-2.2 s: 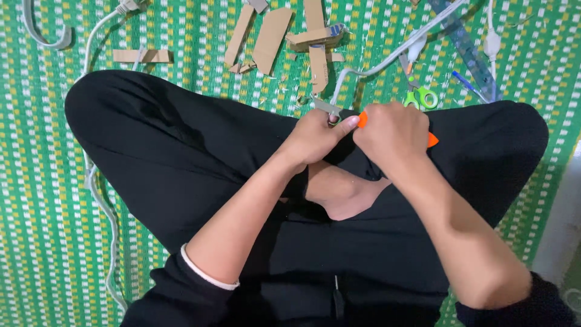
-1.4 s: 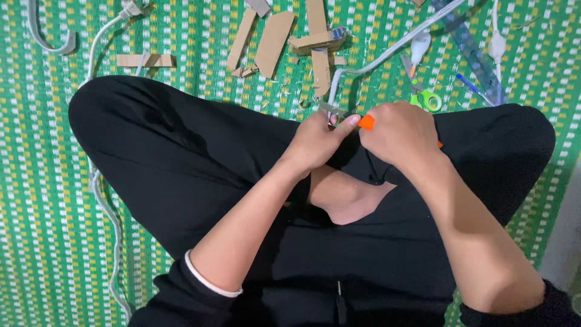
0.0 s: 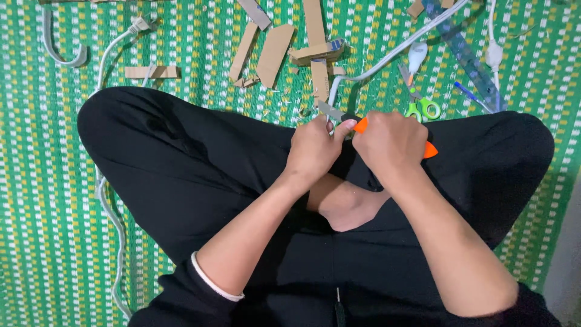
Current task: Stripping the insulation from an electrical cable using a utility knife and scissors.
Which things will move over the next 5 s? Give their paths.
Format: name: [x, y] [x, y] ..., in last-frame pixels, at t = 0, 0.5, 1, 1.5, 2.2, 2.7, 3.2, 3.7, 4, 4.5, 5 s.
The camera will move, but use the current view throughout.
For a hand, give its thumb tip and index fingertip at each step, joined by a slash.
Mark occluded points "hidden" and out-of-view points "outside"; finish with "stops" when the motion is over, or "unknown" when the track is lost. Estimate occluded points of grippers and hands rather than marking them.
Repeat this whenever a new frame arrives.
orange utility knife: [370, 128] [371, 127] [371, 122] [372, 125] [387, 101] [381, 121] [375, 129] [374, 131] stops
long grey flat electrical cable: [399, 50] [399, 48] [400, 48] [398, 47] [392, 42] [391, 32] [398, 45] [394, 48] [395, 53] [389, 49] [391, 49]
left hand: [354, 123]/[330, 140] [351, 121]/[329, 136] [350, 115]/[329, 142] [347, 116]/[327, 144] [350, 120]/[330, 144] [321, 106]/[334, 119] [345, 108]/[334, 139] [349, 116]/[328, 137] [348, 119]/[327, 141] stops
right hand: [373, 130]/[379, 135] [364, 130]/[377, 131] [363, 121]/[378, 130] [369, 129]/[378, 138] [389, 105]/[393, 111] [377, 126]/[387, 136] [372, 132]/[386, 145] [374, 136]/[385, 144] [374, 136]/[387, 145] [373, 134]/[380, 136] [375, 132]/[381, 132]

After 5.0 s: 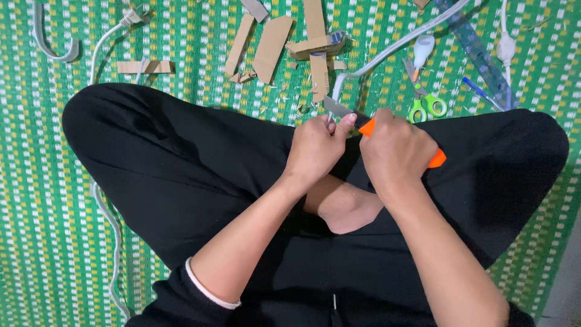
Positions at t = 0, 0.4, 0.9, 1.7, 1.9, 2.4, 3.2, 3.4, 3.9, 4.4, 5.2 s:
orange utility knife: [376, 129] [380, 118] [383, 116] [383, 118] [382, 118] [412, 93] [381, 113] [399, 95] [400, 76] [407, 73] [409, 78]
long grey flat electrical cable: [399, 45] [409, 40] [408, 30] [406, 30] [407, 27] [412, 31] [427, 19] [435, 17] [473, 4] [475, 11] [458, 30]
left hand: [355, 117]/[332, 143] [353, 116]/[333, 143] [351, 112]/[333, 140] [350, 120]/[333, 138] [349, 120]/[335, 140] [343, 119]/[334, 145] [352, 125]/[332, 135] [348, 122]/[330, 133] [331, 133]/[335, 130] [330, 149]/[335, 130] [327, 190]/[327, 174]
right hand: [380, 131]/[386, 132] [385, 119]/[389, 119] [383, 117]/[395, 122] [385, 118]/[394, 124] [384, 110]/[390, 121] [407, 100]/[424, 97] [379, 113]/[389, 114] [392, 97]/[407, 102] [387, 71]/[387, 94] [390, 57]/[378, 73] [374, 84]/[372, 76]

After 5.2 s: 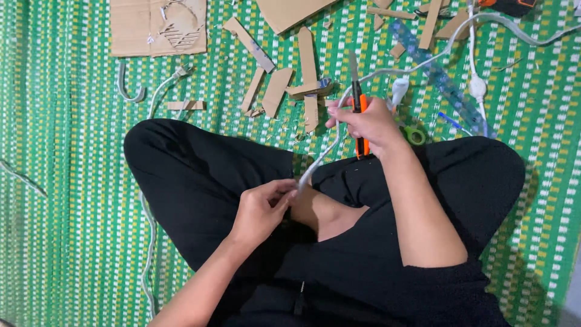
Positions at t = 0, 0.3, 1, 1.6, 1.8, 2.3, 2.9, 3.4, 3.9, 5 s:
orange utility knife: [360, 107] [366, 103] [362, 99] [361, 108] [371, 106] [342, 172] [340, 179] [343, 177] [342, 177] [345, 173]
long grey flat electrical cable: [390, 72] [382, 65] [359, 61] [358, 73] [348, 76] [349, 82] [354, 97] [341, 94] stops
left hand: [294, 195]/[296, 182] [303, 197]/[300, 171] [328, 200]/[327, 166] [315, 173]/[328, 172] [313, 170]/[315, 165] [309, 166]/[312, 169] [318, 172]/[312, 177] [311, 169]/[309, 179] [308, 168]/[308, 178] [312, 166]/[317, 173]
right hand: [330, 112]/[332, 106] [335, 109]/[347, 109] [347, 112]/[349, 108] [343, 106]/[349, 114] [348, 99]/[351, 109] [335, 178]/[348, 193] [332, 186]/[344, 197] [341, 181]/[352, 194] [336, 179]/[347, 182] [344, 177]/[356, 183]

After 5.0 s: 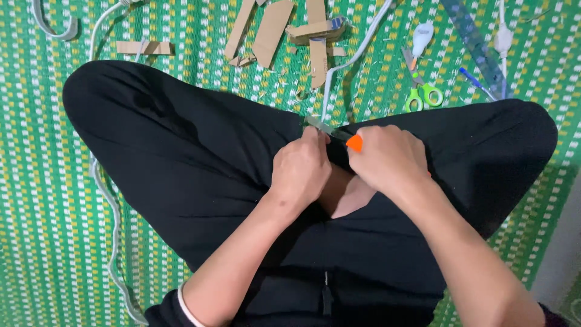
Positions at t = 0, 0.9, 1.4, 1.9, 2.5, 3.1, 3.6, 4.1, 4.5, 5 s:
orange utility knife: [358, 144] [360, 143] [357, 148] [383, 100] [384, 104] [391, 112] [400, 107] [362, 152] [361, 152] [356, 167]
long grey flat electrical cable: [361, 48] [363, 47] [374, 52] outside outside outside [405, 8] [378, 2] [374, 8] [367, 9]
left hand: [319, 137]/[323, 145] [321, 133]/[323, 147] [319, 142]/[318, 153] [321, 164]/[322, 165] [311, 171]/[318, 149] [349, 150]/[354, 148] [337, 167]/[334, 168] [339, 161]/[324, 164] [333, 148]/[324, 163] [333, 161]/[321, 160]
right hand: [358, 150]/[368, 156] [360, 150]/[369, 149] [352, 153]/[365, 154] [364, 84]/[358, 95] [368, 92]/[352, 92] [373, 95]/[358, 101] [377, 89]/[366, 88] [350, 149]/[360, 167] [356, 155]/[367, 167] [353, 175]/[365, 173]

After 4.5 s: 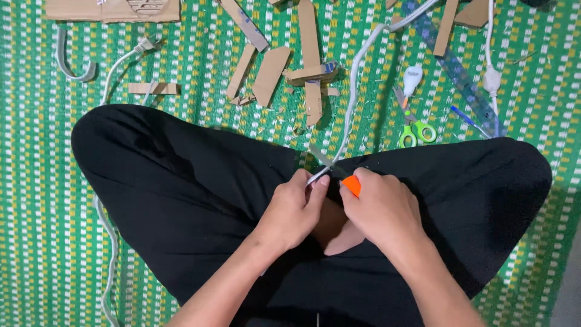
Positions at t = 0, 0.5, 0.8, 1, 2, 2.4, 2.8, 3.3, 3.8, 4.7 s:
orange utility knife: [353, 186] [350, 200] [346, 196] [344, 193] [346, 193] [343, 188] [357, 180] [344, 193] [342, 194] [346, 172]
long grey flat electrical cable: [360, 55] [354, 56] [343, 57] [338, 57] [344, 68] [336, 71] [339, 71] [338, 74] [341, 76] [333, 79]
left hand: [324, 183]/[316, 196] [325, 195]/[314, 194] [323, 196]/[314, 196] [324, 197]/[314, 196] [321, 199]/[312, 198] [322, 201]/[312, 199] [320, 199]/[311, 196] [320, 200]/[312, 197] [320, 202]/[312, 201] [322, 205]/[314, 196]
right hand: [348, 189]/[360, 201] [346, 209]/[359, 206] [342, 201]/[354, 196] [342, 188]/[351, 191] [345, 198]/[356, 195] [339, 182]/[350, 189] [357, 176]/[366, 183] [339, 188]/[353, 194] [339, 191]/[350, 192] [322, 157]/[323, 194]

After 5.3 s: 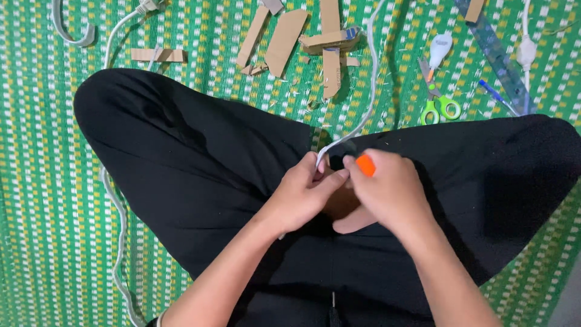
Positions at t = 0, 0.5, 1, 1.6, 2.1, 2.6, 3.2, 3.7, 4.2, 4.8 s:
orange utility knife: [367, 165] [358, 174] [354, 168] [353, 166] [353, 172] [348, 170] [367, 170] [361, 171] [359, 171] [357, 166]
long grey flat electrical cable: [373, 50] [371, 57] [375, 62] [371, 62] [370, 65] [362, 66] [369, 68] [376, 73] [377, 73] [362, 74]
left hand: [341, 176]/[324, 180] [338, 158]/[323, 179] [341, 156]/[323, 176] [341, 155]/[323, 178] [317, 143]/[326, 163] [330, 150]/[320, 170] [302, 135]/[329, 151] [321, 144]/[336, 158] [324, 148]/[332, 161] [325, 150]/[333, 166]
right hand: [353, 160]/[357, 182] [355, 169]/[369, 178] [352, 165]/[366, 170] [355, 173]/[360, 171] [354, 171]/[362, 182] [351, 178]/[357, 177] [351, 162]/[360, 183] [358, 171]/[365, 178] [360, 175]/[369, 170] [356, 158]/[368, 173]

